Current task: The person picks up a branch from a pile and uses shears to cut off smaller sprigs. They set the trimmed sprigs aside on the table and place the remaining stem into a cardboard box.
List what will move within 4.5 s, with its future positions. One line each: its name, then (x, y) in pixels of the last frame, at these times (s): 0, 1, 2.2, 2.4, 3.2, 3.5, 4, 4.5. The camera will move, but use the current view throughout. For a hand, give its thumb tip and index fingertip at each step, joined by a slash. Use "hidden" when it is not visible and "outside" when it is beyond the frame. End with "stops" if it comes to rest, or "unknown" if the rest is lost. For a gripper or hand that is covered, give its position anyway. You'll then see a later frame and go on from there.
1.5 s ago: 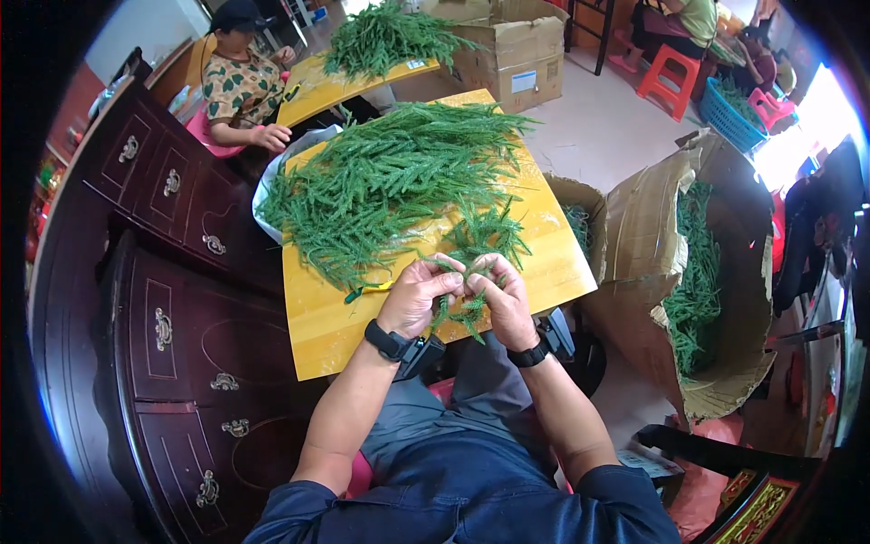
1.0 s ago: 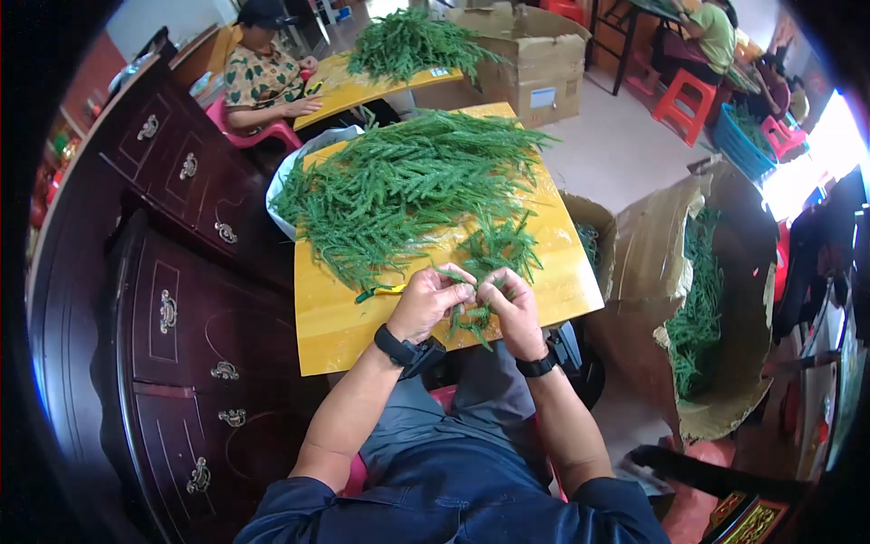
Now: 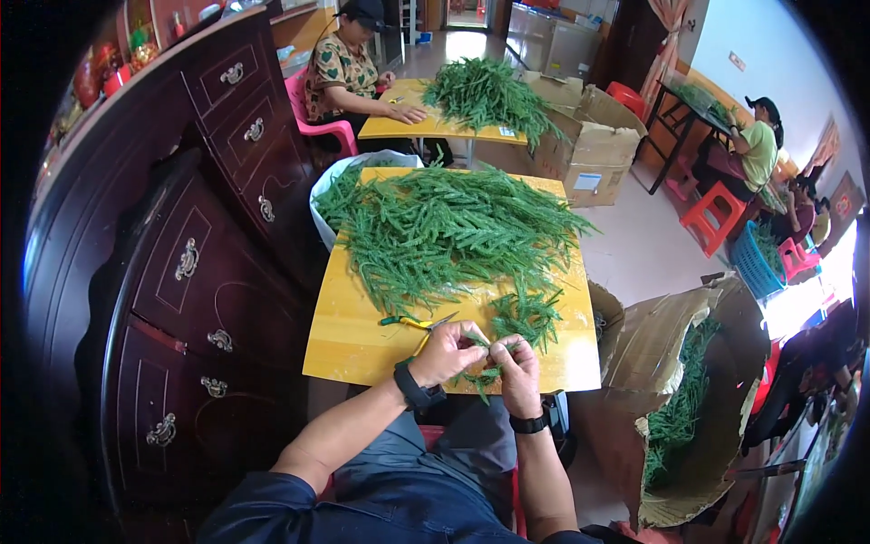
small green sprig wreath: (480, 370) (468, 397) (463, 380) (471, 368) (474, 370) (470, 388) (473, 383) (469, 379)
left hand: (486, 351)/(485, 349) (471, 381)/(478, 386) (467, 357)/(469, 367) (467, 353)/(468, 362) (468, 347)/(475, 354) (469, 364)/(472, 379) (470, 359)/(460, 358) (469, 370)/(469, 369)
right hand: (497, 347)/(496, 350) (482, 376)/(481, 375) (473, 366)/(474, 364) (477, 362)/(479, 361) (494, 354)/(492, 356) (486, 365)/(484, 366) (480, 357)/(478, 359) (479, 363)/(481, 361)

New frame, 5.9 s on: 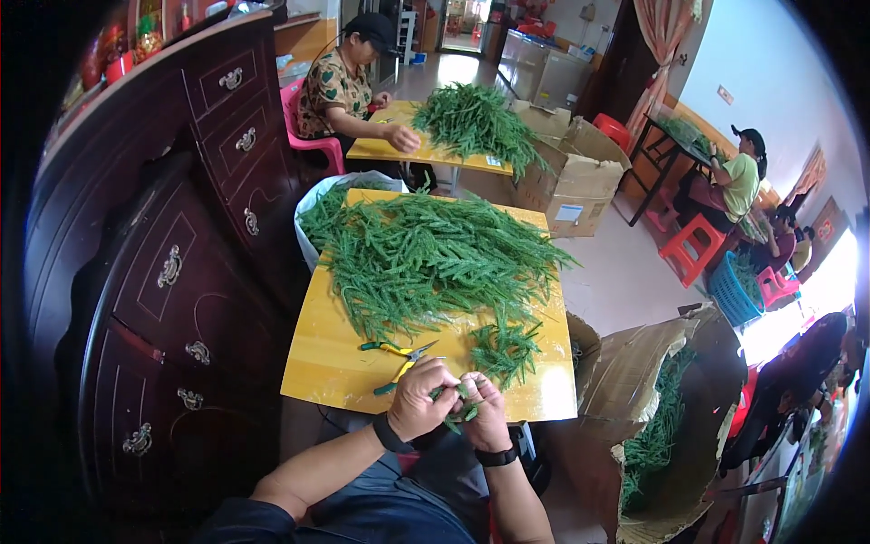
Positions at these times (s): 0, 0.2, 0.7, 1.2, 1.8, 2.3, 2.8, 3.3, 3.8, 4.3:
small green sprig wreath: (459, 405) (456, 402) (452, 393) (467, 396) (451, 417) (450, 419) (452, 406) (446, 409) (441, 403) (460, 406)
left hand: (454, 383)/(452, 383) (463, 387)/(453, 385) (461, 381)/(453, 384) (465, 381)/(461, 380) (448, 389)/(457, 403) (444, 397)/(456, 412) (446, 387)/(436, 385) (442, 397)/(438, 402) (442, 384)/(446, 389) (454, 387)/(453, 386)
right hand: (469, 381)/(463, 382) (475, 379)/(468, 381) (473, 378)/(466, 380) (479, 380)/(474, 381) (471, 399)/(468, 401) (470, 402)/(466, 402) (455, 392)/(454, 395) (457, 390)/(457, 392) (456, 389)/(456, 391) (465, 388)/(462, 385)

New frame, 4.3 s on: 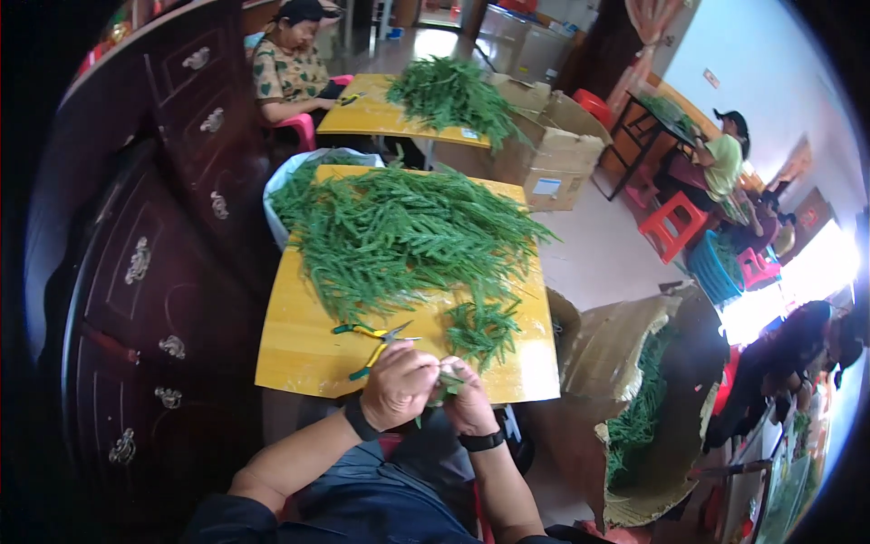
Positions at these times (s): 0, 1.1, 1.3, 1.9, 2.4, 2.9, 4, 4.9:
small green sprig wreath: (442, 389) (421, 414) (423, 397) (427, 423) (420, 398) (428, 377) (431, 375) (429, 384)
left hand: (434, 370)/(433, 369) (422, 404)/(422, 403) (417, 379)/(413, 377) (420, 406)/(421, 413) (418, 384)/(410, 381) (422, 374)/(410, 370) (433, 363)/(430, 364) (430, 359)/(430, 361)
right hand: (446, 369)/(443, 367) (431, 389)/(431, 390) (429, 376)/(428, 381) (433, 402)/(429, 403) (427, 376)/(426, 377) (440, 366)/(442, 359) (442, 363)/(440, 363) (440, 368)/(433, 368)

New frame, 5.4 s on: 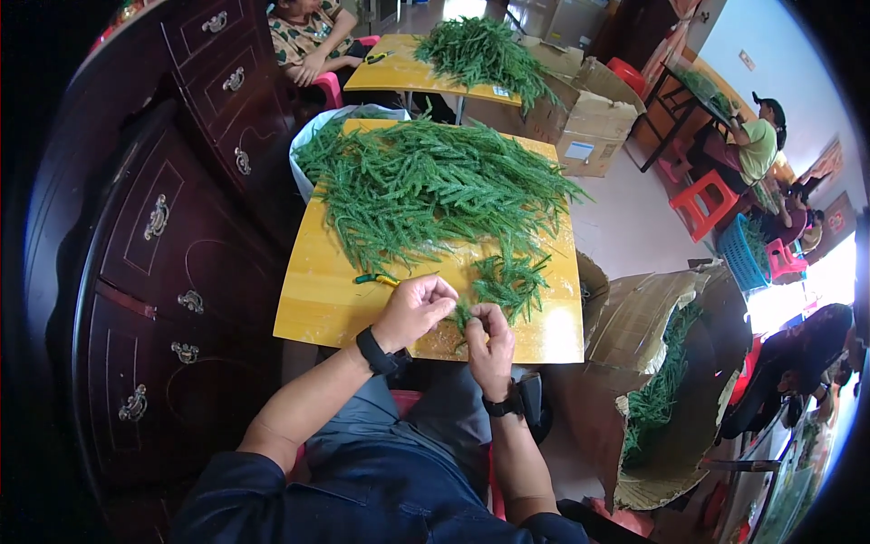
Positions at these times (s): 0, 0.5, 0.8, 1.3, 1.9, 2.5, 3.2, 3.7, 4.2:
yellow and green handled shears: (391, 282) (391, 282) (391, 282) (391, 282) (407, 298) (414, 302) (440, 302) (447, 318) (448, 318)
small green sprig wreath: (461, 318) (472, 322) (464, 331) (463, 329) (482, 318) (487, 318) (474, 333) (468, 338) (466, 339)
left hand: (454, 302)/(454, 298) (463, 314)/(473, 295) (465, 320)/(468, 311) (438, 310)/(437, 293) (402, 319)/(405, 280) (395, 322)/(403, 304) (419, 321)/(430, 301) (424, 333)/(430, 317) (423, 338)/(432, 320)
right hand: (471, 321)/(472, 315) (487, 312)/(481, 309) (488, 312)/(481, 309) (480, 315)/(478, 310) (496, 310)/(496, 308) (497, 309)/(496, 310) (471, 320)/(475, 318) (467, 322)/(472, 322) (467, 324)/(470, 326)

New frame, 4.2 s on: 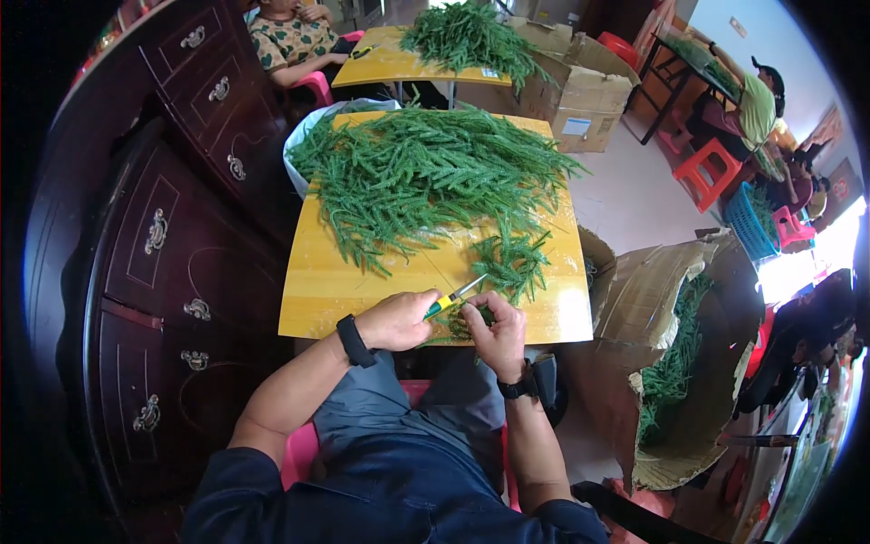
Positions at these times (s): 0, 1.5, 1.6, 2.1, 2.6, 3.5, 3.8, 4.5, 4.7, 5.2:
yellow and green handled shears: (444, 302) (441, 315) (440, 313) (421, 304) (410, 295) (412, 301) (426, 297) (426, 297) (427, 294) (434, 306)
small green sprig wreath: (466, 322) (465, 327) (464, 326) (541, 307) stops
small green sprig wreath: (511, 264) (511, 264) (511, 264) (511, 264) (511, 264) (506, 263) (491, 281) (452, 295) (451, 292) (461, 309)
left hand: (426, 325)/(434, 306) (441, 336)/(439, 318) (443, 333)/(441, 314) (423, 324)/(435, 322) (406, 307)/(422, 308) (410, 324)/(421, 312) (415, 326)/(423, 306) (426, 322)/(420, 304) (423, 321)/(419, 303) (424, 330)/(424, 306)
right hand: (468, 308)/(472, 309) (457, 308)/(460, 311) (456, 308)/(459, 311) (546, 287)/(541, 288) (540, 280)/(554, 270) (522, 271)/(528, 265) (506, 275)/(509, 270) (468, 299)/(467, 286) (465, 297)/(462, 287) (459, 303)/(459, 299)

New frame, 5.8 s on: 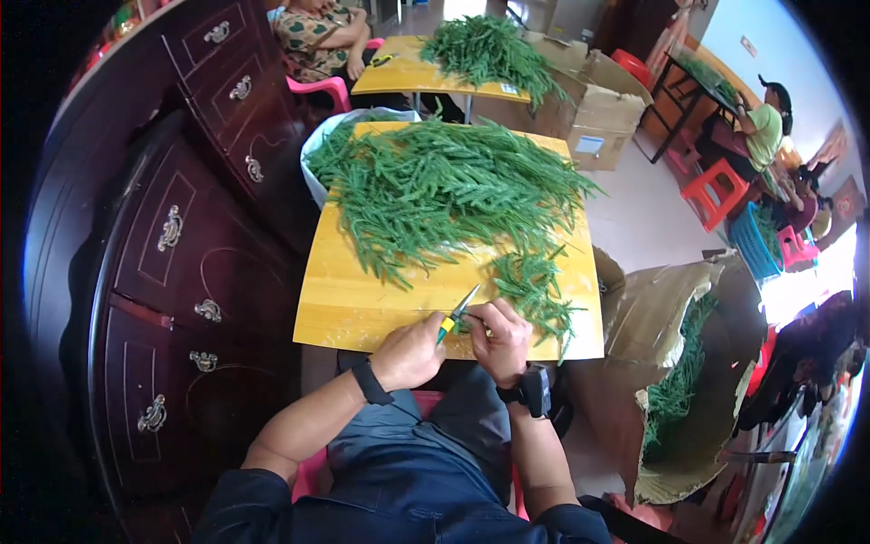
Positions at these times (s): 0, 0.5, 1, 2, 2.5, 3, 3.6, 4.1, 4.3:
yellow and green handled shears: (449, 322) (452, 321) (450, 325) (460, 321) (452, 312) (434, 289) (443, 304) (456, 313) (460, 307)
small green sprig wreath: (470, 325) (473, 323) (471, 328) (477, 328) (522, 307) (554, 312) hidden hidden hidden
left hand: (442, 347)/(439, 325) (443, 345)/(443, 321) (445, 348)/(442, 326) (458, 345)/(456, 329) (454, 334)/(463, 324) (438, 310)/(448, 299) (443, 327)/(454, 313) (454, 337)/(460, 323) (457, 330)/(455, 318)
right hand: (473, 318)/(475, 314) (474, 318)/(477, 314) (472, 320)/(475, 317) (483, 318)/(484, 314) (542, 299)/(539, 302) (566, 296)/(571, 291) (553, 286)/(559, 272) (555, 288)/(558, 268) (547, 290)/(545, 268)

